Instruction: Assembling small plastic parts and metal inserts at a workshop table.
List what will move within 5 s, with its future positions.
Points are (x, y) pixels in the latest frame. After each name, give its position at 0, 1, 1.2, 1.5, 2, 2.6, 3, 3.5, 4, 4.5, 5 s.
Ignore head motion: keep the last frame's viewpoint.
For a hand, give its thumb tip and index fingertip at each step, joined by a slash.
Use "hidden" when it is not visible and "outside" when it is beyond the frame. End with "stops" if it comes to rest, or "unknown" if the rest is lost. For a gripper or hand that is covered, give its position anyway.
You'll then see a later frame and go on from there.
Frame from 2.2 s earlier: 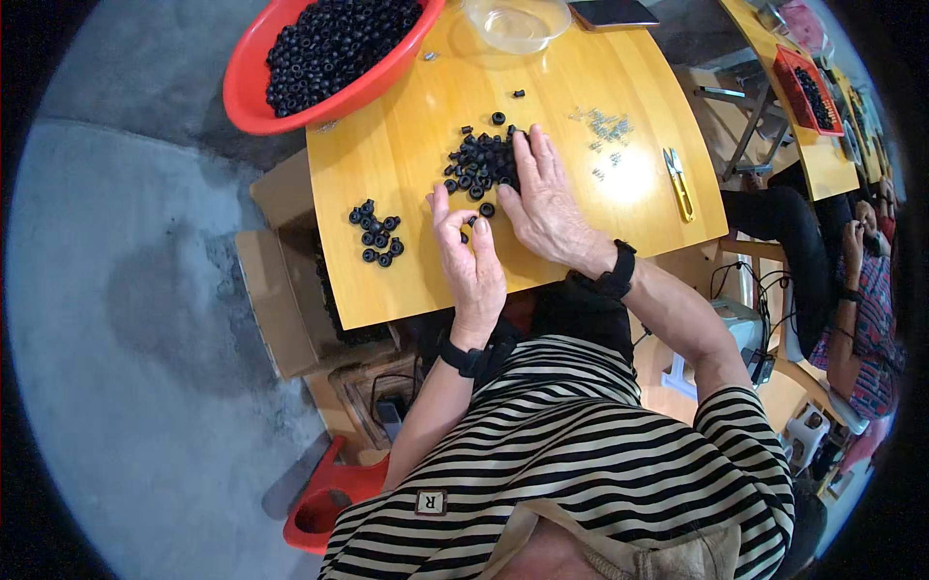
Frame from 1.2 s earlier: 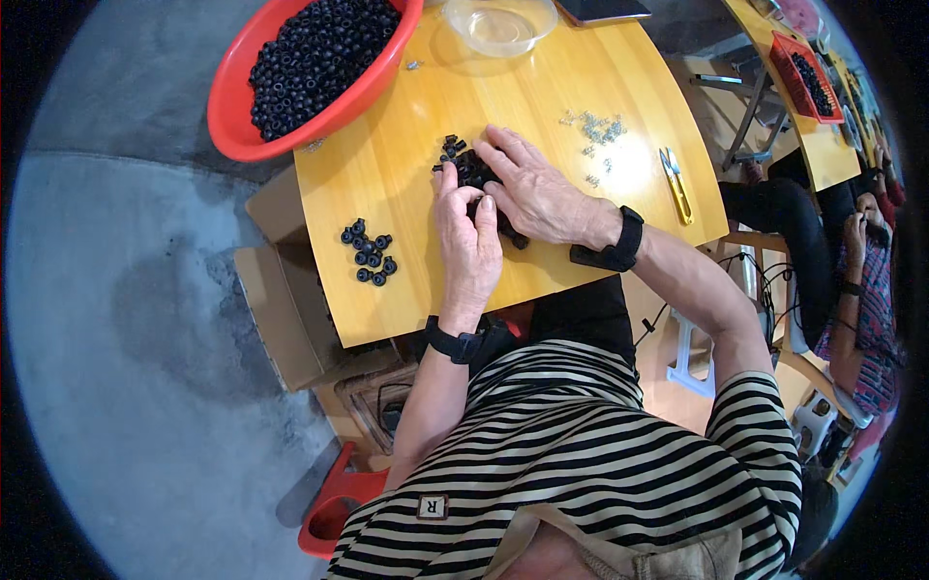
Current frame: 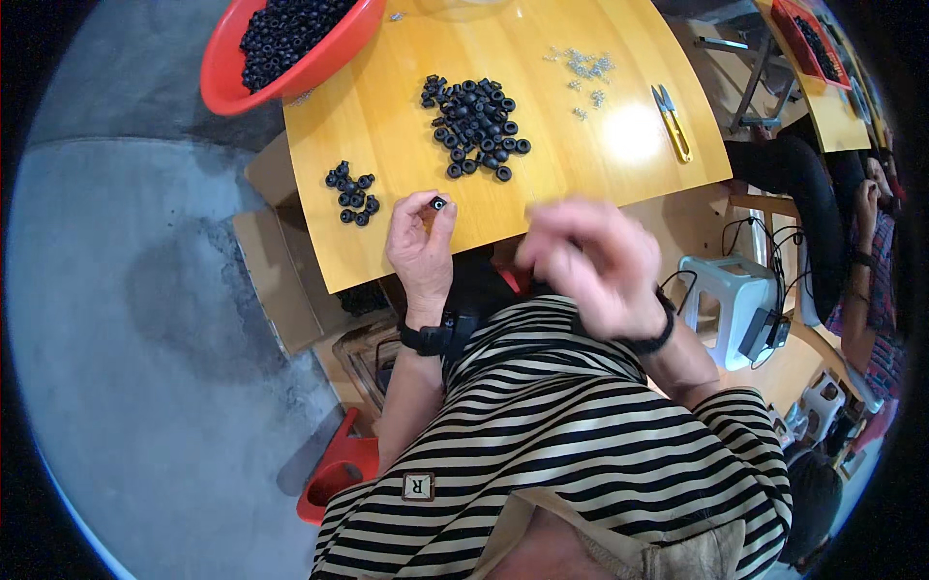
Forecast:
round black plastic shell: (438, 203) (436, 197) (437, 203) (440, 207) (447, 210) (452, 210) (451, 211) (454, 214) (482, 234) (491, 236) (490, 232)
small black plastic plunger: hidden hidden hidden hidden hidden hidden hidden (519, 154) (524, 212) (517, 220) (517, 223)
left hand: (449, 207)/(434, 194) (446, 200)/(433, 187) (447, 205)/(436, 192) (450, 213)/(436, 194) (453, 217)/(441, 198) (457, 218)/(445, 198) (458, 218)/(445, 198) (460, 225)/(450, 198) (491, 253)/(477, 216) stops
right hand: (551, 235)/(539, 220) (528, 263)/(517, 251) (544, 200)/(545, 194) (587, 140)/(590, 134) (538, 178)/(544, 172) (500, 166)/(501, 146) (497, 171)/(482, 156) (523, 160)/(519, 158) (539, 204)/(514, 192) (533, 216)/(509, 207) (528, 225)/(515, 208)

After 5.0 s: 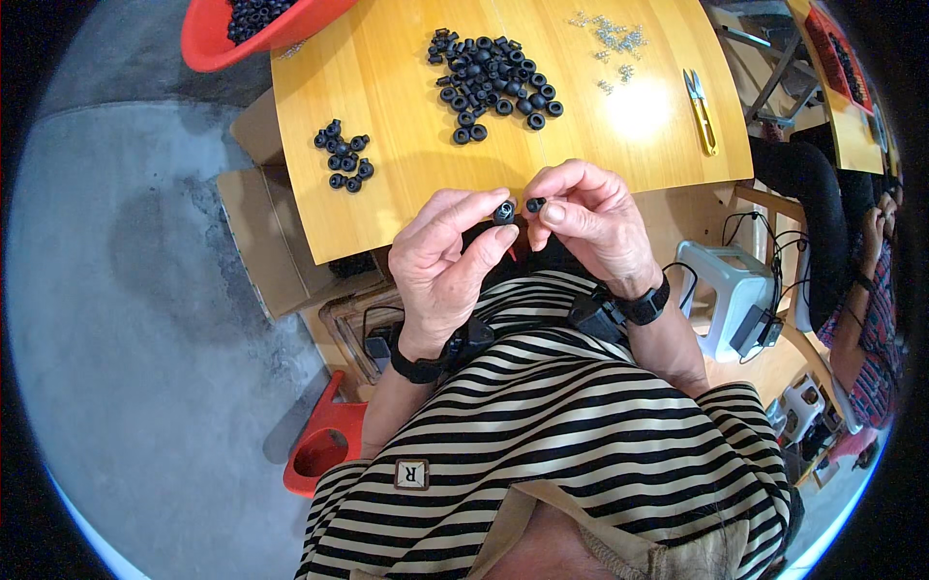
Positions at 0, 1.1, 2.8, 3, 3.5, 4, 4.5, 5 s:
round black plastic shell: (504, 212) (509, 211) (518, 226) (520, 226) (529, 229) (535, 236) (529, 241) hidden
small black plastic plunger: (536, 204) (541, 206) (532, 225) (532, 224) (537, 228) hidden hidden hidden
left hand: (510, 235)/(499, 193) (512, 234)/(503, 191) (521, 241)/(516, 205) (517, 240)/(516, 206) (531, 238)/(532, 205) (543, 249)/(545, 214) (540, 248)/(538, 217) (538, 237)/(532, 209)
right hand: (548, 208)/(535, 187) (548, 217)/(541, 192) (541, 231)/(535, 217) (540, 227)/(535, 217) (543, 227)/(532, 218) (540, 224)/(534, 242) (537, 229)/(541, 246) (529, 222)/(534, 239)

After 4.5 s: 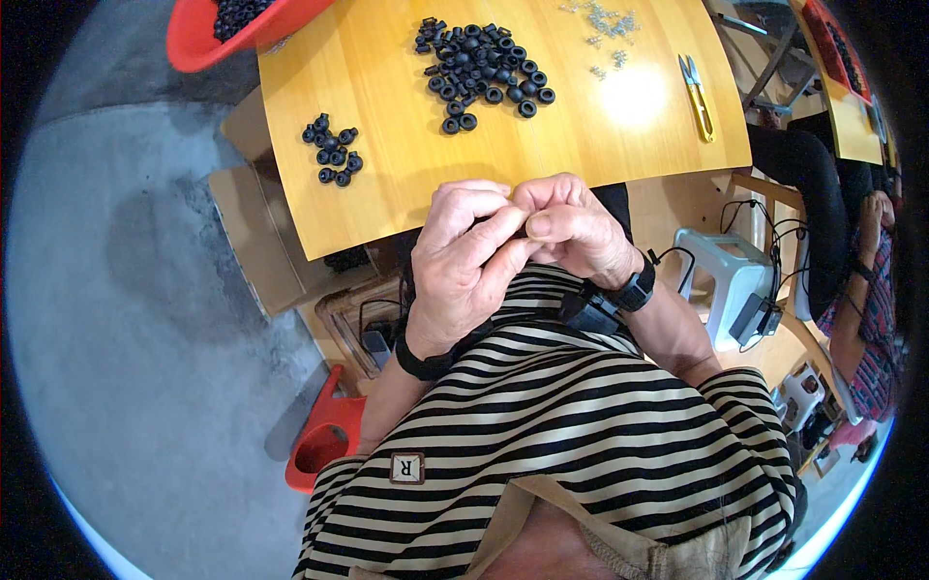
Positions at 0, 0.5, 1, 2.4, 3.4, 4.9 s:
right hand: (528, 219)/(533, 236) (521, 212)/(526, 229) (529, 226)/(530, 236) (544, 228)/(533, 210) (541, 223)/(523, 224) (524, 238)/(517, 239)

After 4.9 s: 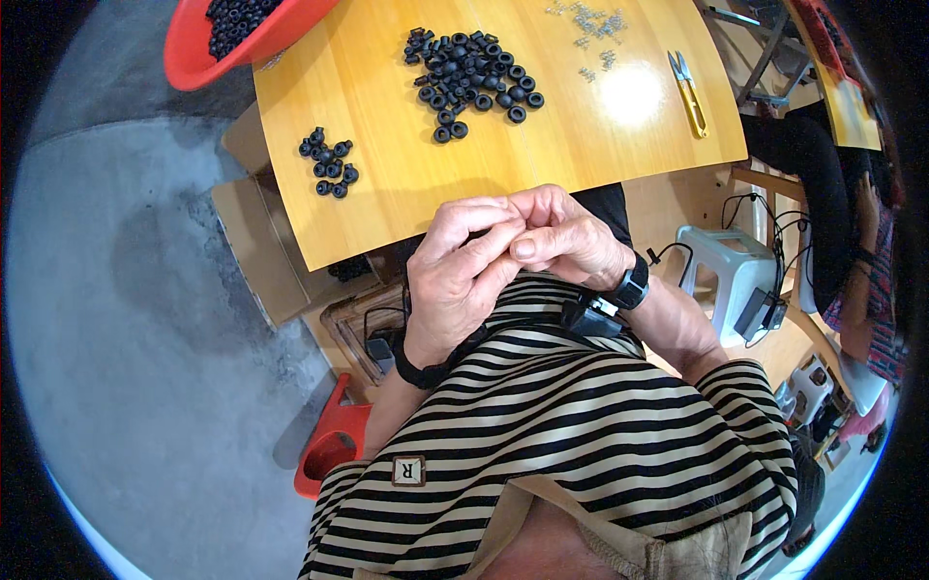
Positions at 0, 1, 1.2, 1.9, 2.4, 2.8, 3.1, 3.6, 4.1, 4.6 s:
round black plastic shell: hidden hidden (498, 240) (311, 182) (324, 187) (336, 192) stops
round black plastic shell: (517, 115) (517, 115) (517, 115) (517, 115) (517, 115) (517, 115) (515, 116) (509, 173) (486, 213) (491, 205)
left hand: (522, 248)/(524, 218) (522, 257)/(511, 227) (510, 252)/(501, 215) (320, 182)/(302, 173) (353, 162)/(304, 147) (349, 161)/(297, 145) (431, 192)/(410, 163) (489, 216)/(473, 175) (488, 229)/(480, 192) (492, 219)/(482, 188)
right hand: (515, 243)/(510, 244) (501, 245)/(496, 253) (497, 216)/(498, 247) (525, 145)/(527, 163) (515, 153)/(523, 169) (513, 159)/(520, 169) (520, 124)/(535, 121) (516, 166)/(513, 170) (507, 177)/(500, 206) (500, 187)/(500, 214)

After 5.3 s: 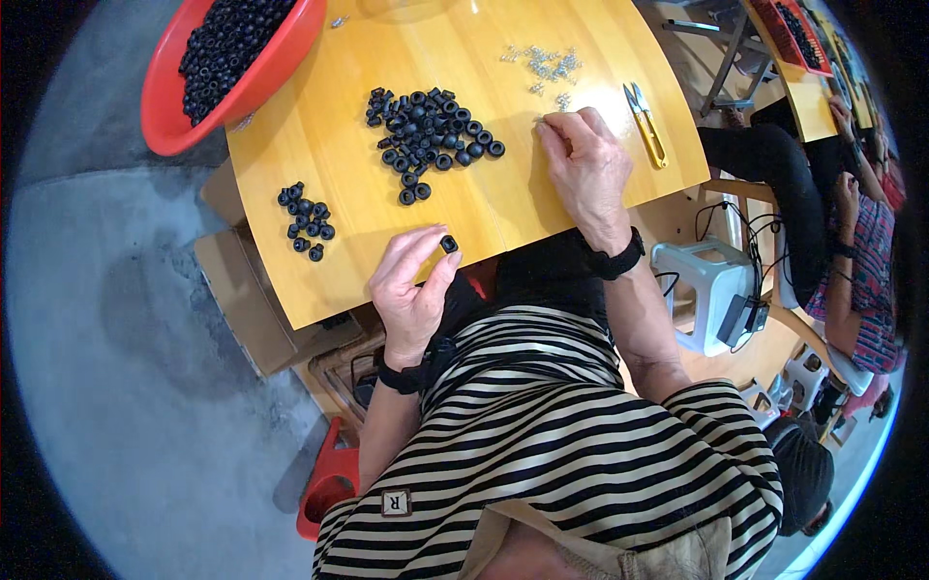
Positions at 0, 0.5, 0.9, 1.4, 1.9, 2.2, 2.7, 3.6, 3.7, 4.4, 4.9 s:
round black plastic shell: (449, 244) (450, 244) (451, 246) (450, 245) (449, 247) (452, 246) (451, 246) (454, 270) (454, 271) hidden hidden
small metal spring: hidden (531, 131) (532, 131) (492, 101) (423, 55) (423, 55) (394, 52) (437, 298) (436, 299) hidden hidden
left hand: (453, 254)/(442, 232) (452, 258)/(443, 233) (453, 257)/(443, 235) (453, 258)/(444, 234) (452, 258)/(443, 234) (455, 258)/(445, 234) (456, 256)/(448, 233) (458, 277)/(447, 254) (458, 278)/(447, 256) (454, 268)/(426, 239) (507, 302)/(516, 271)
right hand: (551, 129)/(555, 121) (559, 142)/(568, 135) (546, 135)/(547, 128) (558, 154)/(567, 146) (584, 120)/(586, 114) (486, 57)/(479, 49) (434, 54)/(424, 51) (467, 264)/(471, 266) (465, 269)/(470, 271) (439, 240)/(453, 260) (392, 160)/(401, 172)

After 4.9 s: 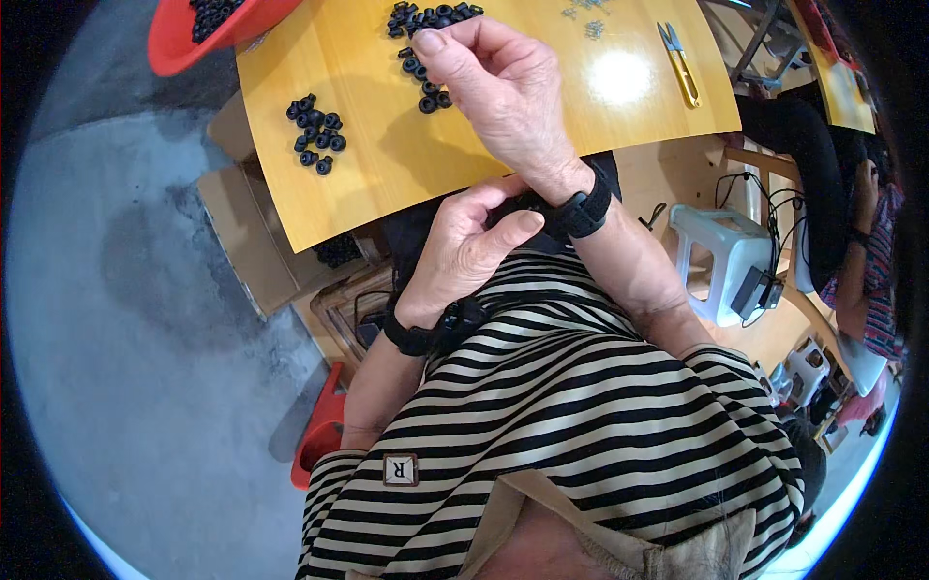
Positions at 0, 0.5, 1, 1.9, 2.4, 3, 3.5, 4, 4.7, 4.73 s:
round black plastic shell: hidden hidden hidden (462, 178) (455, 177) (450, 176) (460, 179) (487, 195) stops
small metal spring: hidden hidden hidden (438, 165) (431, 164) (426, 162) (438, 165) (475, 179) stops
small black plastic plunger: hidden hidden hidden hidden hidden (443, 77) (491, 117) (497, 155) stops
left hand: (536, 211)/(544, 186) (525, 218)/(527, 202) (476, 197)/(465, 162) (471, 197)/(457, 162) (462, 193)/(449, 158) (454, 191)/(441, 162) (464, 196)/(449, 162) (492, 213)/(484, 172) stops
right hand: (420, 43)/(427, 65) (427, 112)/(449, 99) (465, 172)/(474, 195) (470, 158)/(470, 188) (462, 166)/(461, 187) (485, 99)/(454, 76) (495, 118)/(497, 116) (514, 151)/(493, 141) stops

